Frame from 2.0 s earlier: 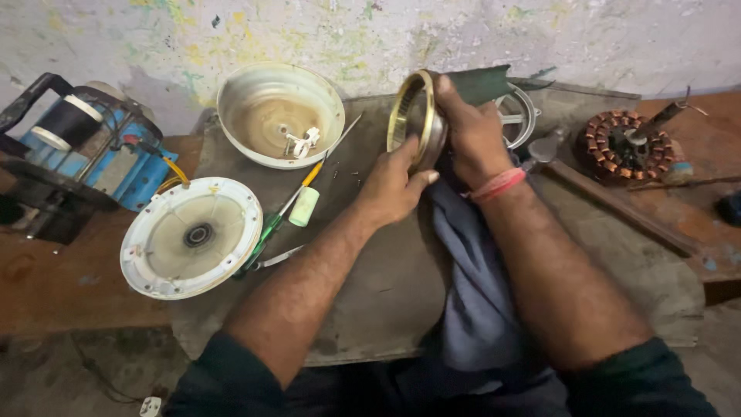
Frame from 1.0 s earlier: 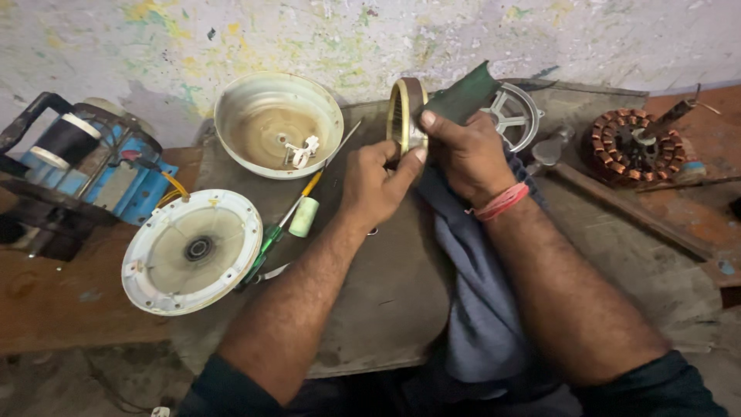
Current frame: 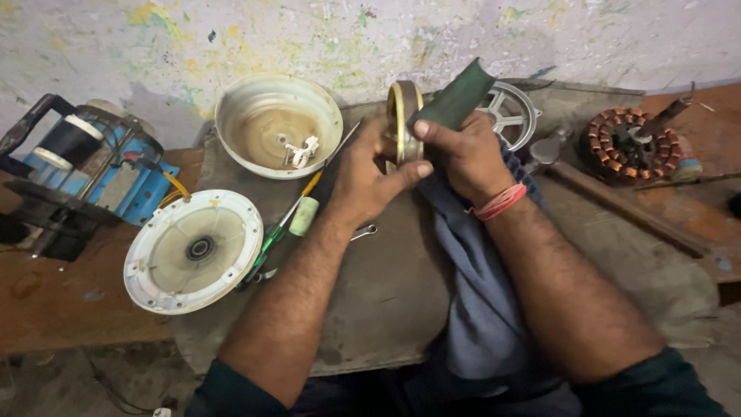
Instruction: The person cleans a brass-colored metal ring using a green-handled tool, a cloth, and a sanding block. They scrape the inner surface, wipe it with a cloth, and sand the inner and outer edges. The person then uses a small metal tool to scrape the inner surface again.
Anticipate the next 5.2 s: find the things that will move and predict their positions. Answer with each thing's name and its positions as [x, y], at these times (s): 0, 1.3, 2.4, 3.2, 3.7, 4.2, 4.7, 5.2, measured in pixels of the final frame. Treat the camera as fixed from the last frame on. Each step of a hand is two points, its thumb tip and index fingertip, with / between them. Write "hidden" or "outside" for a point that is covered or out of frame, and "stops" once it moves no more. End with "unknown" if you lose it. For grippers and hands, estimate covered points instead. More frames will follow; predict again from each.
brass-colored metal ring: [405, 127] [413, 119] [418, 118] [415, 126] [412, 120] [413, 122] [409, 123] [410, 136]
dark green sandpaper piece: [457, 97] [443, 122] [449, 121] [473, 81] [471, 87] [469, 105] [455, 112] [467, 107]
left hand: [425, 167]/[407, 120] [425, 177]/[431, 148] [426, 176]/[432, 151] [436, 179]/[433, 149] [438, 174]/[434, 144] [434, 177]/[440, 151] [429, 177]/[433, 153] [439, 191]/[439, 166]
right hand: [421, 125]/[420, 121] [408, 150]/[418, 135] [411, 149]/[417, 135] [429, 91]/[426, 106] [422, 100]/[424, 112] [424, 118]/[426, 121] [412, 124]/[416, 122] [434, 115]/[425, 109]

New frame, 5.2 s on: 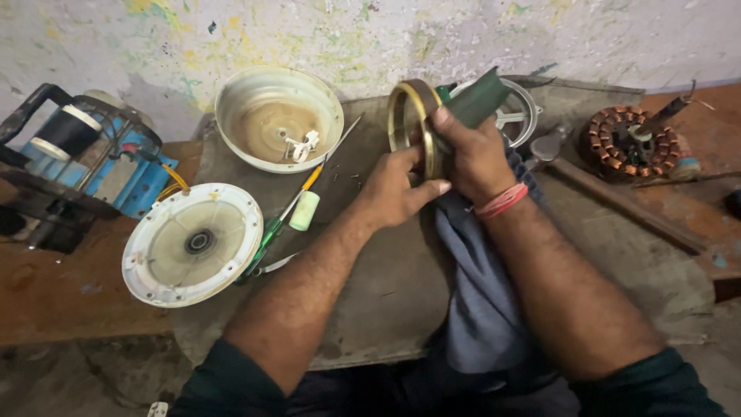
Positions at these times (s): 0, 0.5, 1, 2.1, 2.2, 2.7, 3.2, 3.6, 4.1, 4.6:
brass-colored metal ring: [417, 130] [413, 117] [418, 117] [406, 118] [414, 116] [395, 112] [399, 111] [412, 113] stops
dark green sandpaper piece: [475, 101] [465, 104] [471, 106] [509, 95] [514, 93] [451, 119] [457, 115] [462, 112] [441, 116] [440, 94]
left hand: [444, 185]/[444, 160] [441, 179]/[448, 153] [444, 170]/[441, 157] [429, 162]/[419, 168] [434, 162]/[422, 167] [425, 147]/[422, 137] [423, 143]/[424, 146] [439, 156]/[439, 148] [424, 138]/[438, 119] [428, 136]/[442, 142]
right hand: [442, 109]/[432, 102] [422, 128]/[424, 123] [428, 132]/[439, 119] [474, 118]/[480, 88] [463, 125]/[475, 89] [436, 163]/[429, 136] [424, 173]/[430, 135] [470, 122]/[468, 106] [445, 117]/[451, 126] [448, 96]/[463, 111]

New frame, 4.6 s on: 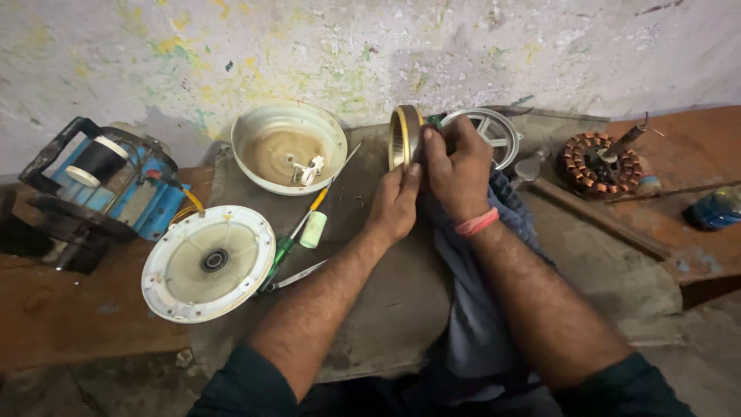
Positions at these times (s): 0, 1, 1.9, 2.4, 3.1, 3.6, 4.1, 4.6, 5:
brass-colored metal ring: [405, 144] [410, 145] [413, 159] [410, 161] [405, 160] [402, 164] [407, 159] stops
dark green sandpaper piece: [426, 131] [434, 122] [438, 143] [449, 129] [438, 119] [435, 124] hidden hidden hidden
left hand: [417, 166]/[430, 172] [415, 169]/[421, 182] [396, 161]/[393, 184] [389, 139]/[393, 167] [399, 121]/[407, 140] [399, 125]/[407, 146] [396, 126]/[400, 152] stops
right hand: [433, 132]/[447, 145] [434, 130]/[445, 145] [450, 147]/[448, 141] [455, 135]/[452, 127] [421, 159]/[413, 148] [425, 158]/[411, 149] [420, 148]/[419, 137] [444, 130]/[444, 118] [446, 135]/[440, 125]

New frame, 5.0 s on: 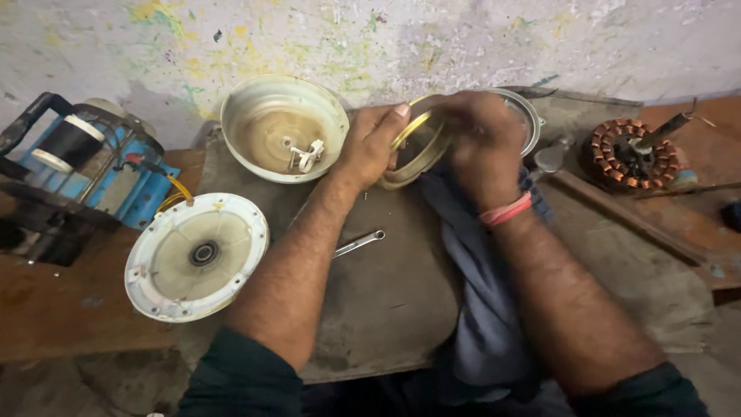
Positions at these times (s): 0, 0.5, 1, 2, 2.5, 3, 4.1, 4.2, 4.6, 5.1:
dark green sandpaper piece: hidden [458, 103] [459, 101] [452, 101] [449, 100] [447, 115] [446, 105] [446, 104] hidden hidden
left hand: [403, 107]/[406, 137] [401, 107]/[404, 139] [400, 106]/[410, 131] [397, 110]/[406, 136] [395, 111]/[403, 136] [387, 105]/[404, 126] [386, 112]/[397, 119] [389, 113]/[400, 133] [392, 111]/[400, 113] [390, 112]/[401, 133]
right hand: [455, 115]/[449, 104] [461, 112]/[455, 97] [460, 107]/[459, 95] [442, 127]/[440, 120] [436, 136]/[426, 129] [454, 123]/[453, 113] [433, 137]/[418, 127] [446, 118]/[441, 105] [444, 125]/[433, 115] [455, 119]/[446, 107]

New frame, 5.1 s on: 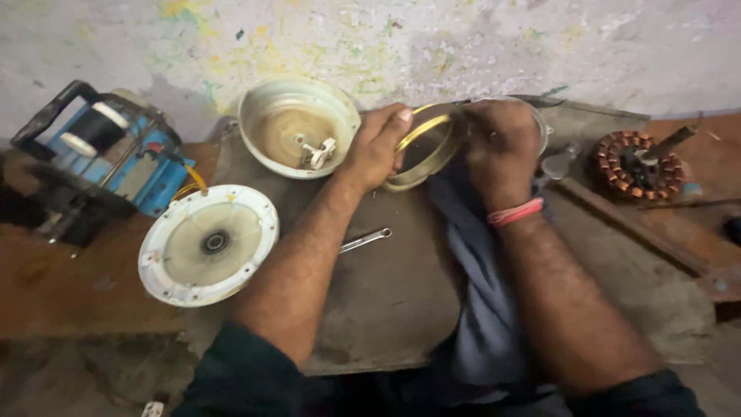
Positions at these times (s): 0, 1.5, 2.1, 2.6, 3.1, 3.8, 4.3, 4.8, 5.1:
left hand: [406, 113]/[415, 134] [403, 119]/[415, 130] [408, 118]/[420, 131] [409, 115]/[423, 131] [407, 113]/[417, 134] [406, 116]/[423, 118] [403, 117]/[415, 138] [416, 120]/[421, 100] [411, 118]/[422, 94]
right hand: [469, 121]/[461, 110] [475, 135]/[469, 121] [476, 121]/[461, 109] [469, 117]/[467, 108] [464, 119]/[462, 109] [439, 147]/[430, 139] [455, 125]/[452, 115] [461, 134]/[461, 124] [469, 124]/[468, 115]

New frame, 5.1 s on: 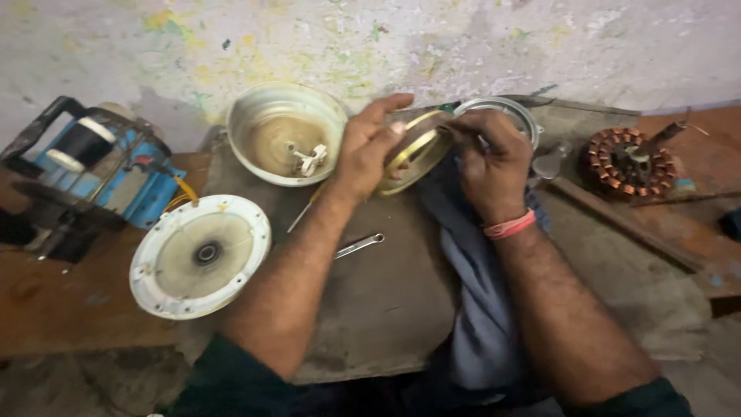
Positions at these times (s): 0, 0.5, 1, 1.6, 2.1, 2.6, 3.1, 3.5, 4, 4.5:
brass-colored metal ring: [413, 152] [408, 154] [401, 158] [395, 159] [400, 155] [401, 155] [400, 157] [397, 155] [402, 154] [407, 153]
left hand: [398, 126]/[409, 102] [397, 126]/[413, 121] [395, 120]/[413, 115] [393, 122]/[409, 113] [393, 122]/[410, 117] [391, 122]/[408, 116] [392, 123]/[410, 119] [392, 119]/[409, 111] [394, 122]/[411, 116] [391, 122]/[408, 118]
right hand: [457, 131]/[455, 122] [442, 148]/[431, 135] [423, 164]/[407, 153] [423, 162]/[406, 147] [428, 151]/[420, 140] [434, 152]/[421, 140] [437, 142]/[428, 131] [422, 160]/[406, 150] [430, 147]/[421, 138] [446, 131]/[440, 121]

